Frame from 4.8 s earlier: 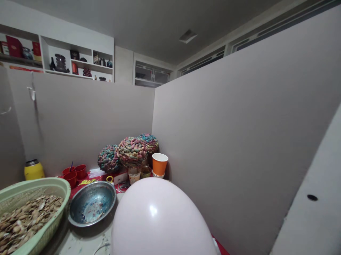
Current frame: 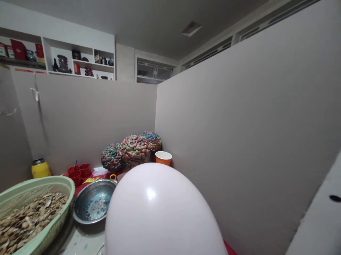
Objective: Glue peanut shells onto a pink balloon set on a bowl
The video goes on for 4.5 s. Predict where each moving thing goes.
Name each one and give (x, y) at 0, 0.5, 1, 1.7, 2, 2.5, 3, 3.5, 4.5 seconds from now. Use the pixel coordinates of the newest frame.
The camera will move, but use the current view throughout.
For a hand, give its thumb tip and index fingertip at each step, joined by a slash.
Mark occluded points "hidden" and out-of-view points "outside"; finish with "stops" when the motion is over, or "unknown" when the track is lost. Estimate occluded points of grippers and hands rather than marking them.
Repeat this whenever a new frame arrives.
pink balloon: hidden hidden (138, 172) (141, 183) (138, 185) (135, 183) (143, 181) (140, 171) (165, 183)

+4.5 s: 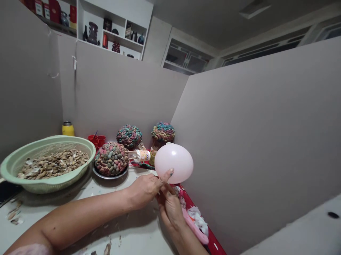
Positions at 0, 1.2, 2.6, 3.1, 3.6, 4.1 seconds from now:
pink balloon: (174, 164) (163, 158) (156, 154) (157, 151) (160, 154) (160, 159)
left hand: (157, 187)/(172, 171) (172, 184)/(167, 186) (166, 176)/(162, 178) (168, 176)/(163, 179) (169, 178)/(163, 182) (171, 179)/(166, 186)
right hand: (159, 184)/(158, 180) (162, 179)/(160, 185) (166, 176)/(162, 187) (173, 177)/(164, 189) (168, 182)/(167, 181) (170, 181)/(168, 184)

